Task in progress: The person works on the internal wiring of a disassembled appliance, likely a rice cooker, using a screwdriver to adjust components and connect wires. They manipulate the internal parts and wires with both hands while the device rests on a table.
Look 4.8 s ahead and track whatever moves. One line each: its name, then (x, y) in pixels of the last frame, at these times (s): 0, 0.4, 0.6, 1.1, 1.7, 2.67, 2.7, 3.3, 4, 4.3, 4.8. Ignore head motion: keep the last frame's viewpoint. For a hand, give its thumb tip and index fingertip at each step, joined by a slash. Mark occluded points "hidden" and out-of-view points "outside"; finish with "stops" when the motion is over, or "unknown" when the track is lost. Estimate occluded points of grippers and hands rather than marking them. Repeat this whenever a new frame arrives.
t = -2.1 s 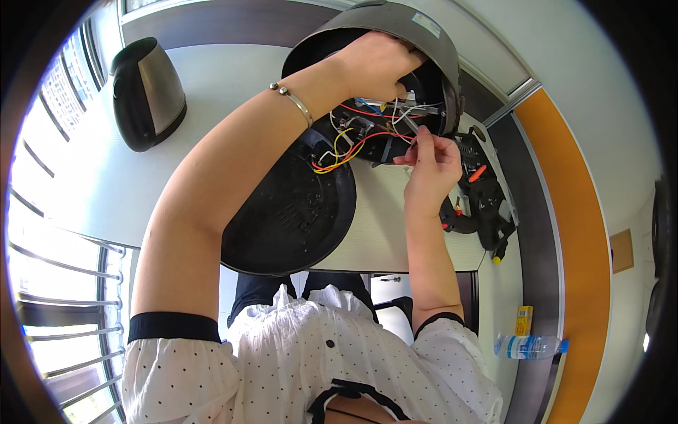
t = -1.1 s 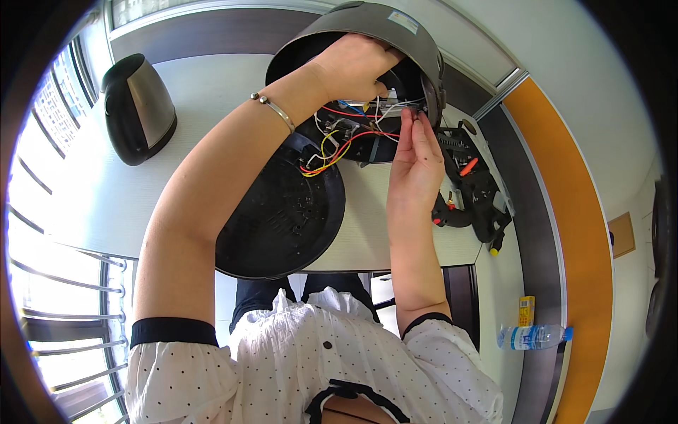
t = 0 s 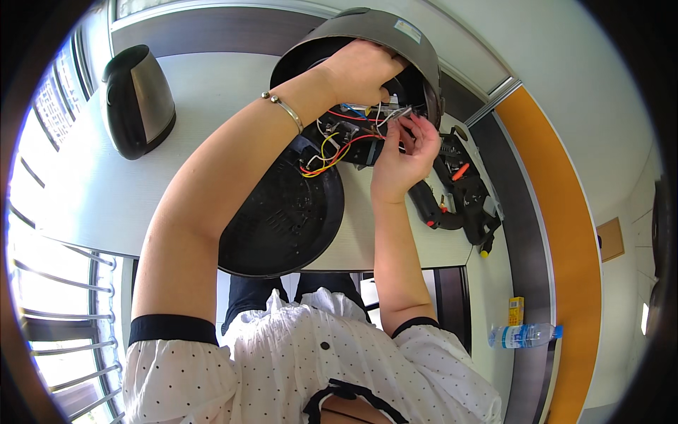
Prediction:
small silver metal bracket: (403, 113) (403, 112) (402, 118) (419, 131) (399, 123) (405, 119) (405, 119) (409, 121) (413, 117) stops
left hand: (381, 90)/(401, 65) (380, 92)/(405, 62) (381, 91)/(406, 61) (381, 89)/(402, 65) (381, 88)/(400, 65) (382, 93)/(409, 62) (382, 93)/(409, 62) (385, 107)/(408, 59) stops
right hand: (391, 123)/(418, 113) (398, 122)/(414, 108) (403, 126)/(410, 109) (425, 135)/(425, 136) (404, 129)/(404, 130) (412, 123)/(415, 123) (412, 123)/(415, 123) (414, 123)/(416, 121) (415, 117)/(421, 117) (408, 121)/(419, 120) (410, 111)/(399, 118)

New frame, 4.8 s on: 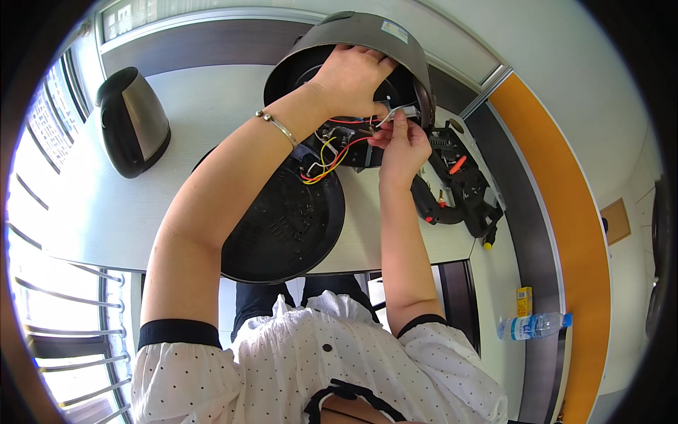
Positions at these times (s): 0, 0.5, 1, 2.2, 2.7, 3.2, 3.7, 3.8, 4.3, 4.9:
gray rice cooker body with exposed wiring: (352, 89) (356, 87) (369, 84) (362, 85) (361, 85) (360, 86) (365, 84) (365, 84) (368, 84) (358, 83)
small silver metal bracket: (404, 112) (407, 115) (404, 109) (412, 110) (407, 124) (384, 188) (366, 205) (369, 205) (374, 203) (374, 203)
left hand: (378, 107)/(394, 59) (375, 112)/(388, 63) (371, 110)/(382, 57) (369, 104)/(387, 56) (370, 102)/(387, 58) (367, 102)/(383, 56) (361, 100)/(376, 54) stops
right hand: (401, 110)/(391, 118) (401, 114)/(393, 119) (388, 108)/(384, 113) (396, 104)/(393, 112) (390, 114)/(395, 119) (381, 177)/(381, 178) (363, 195)/(373, 191) (366, 193)/(378, 186) (401, 106)/(424, 92) (393, 106)/(423, 81)

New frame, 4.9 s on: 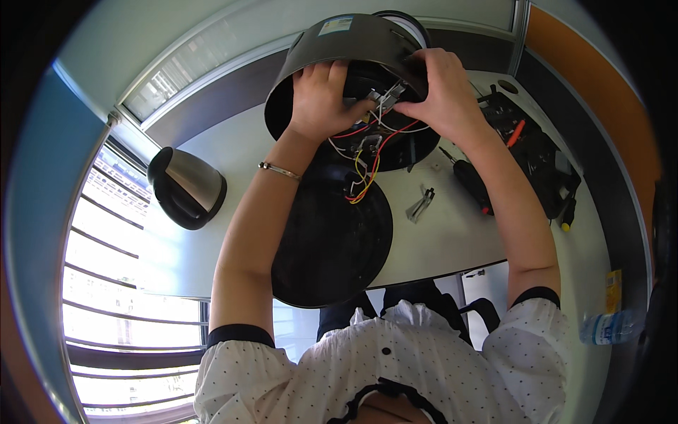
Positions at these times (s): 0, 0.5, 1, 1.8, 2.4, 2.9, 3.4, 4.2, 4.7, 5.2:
gray rice cooker body with exposed wiring: (353, 90) (350, 93) (346, 100) (343, 103) stops
right hand: (400, 98)/(416, 57) (396, 99)/(408, 52) (390, 101)/(401, 41) (384, 99)/(382, 31) (382, 99)/(392, 33) (380, 100)/(391, 33) (381, 100)/(384, 33) (381, 97)/(388, 36) (376, 96)/(386, 38) (374, 96)/(382, 36)

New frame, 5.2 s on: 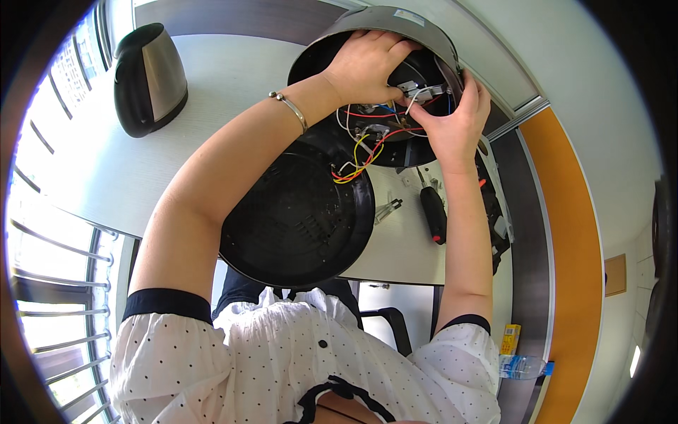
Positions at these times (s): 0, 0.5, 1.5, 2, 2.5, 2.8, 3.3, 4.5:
gray rice cooker body with exposed wiring: (377, 85) (378, 82) (391, 77) stops
left hand: (400, 90)/(418, 47) (397, 93)/(412, 42) (388, 93)/(404, 40) (388, 91)/(403, 39) (387, 89)/(402, 38) stops
right hand: (412, 100)/(464, 66) (413, 105)/(463, 61) (425, 95)/(462, 63) (435, 88)/(457, 60) (436, 84)/(453, 59) (435, 82)/(451, 56) (430, 83)/(453, 54) (409, 92)/(448, 57)

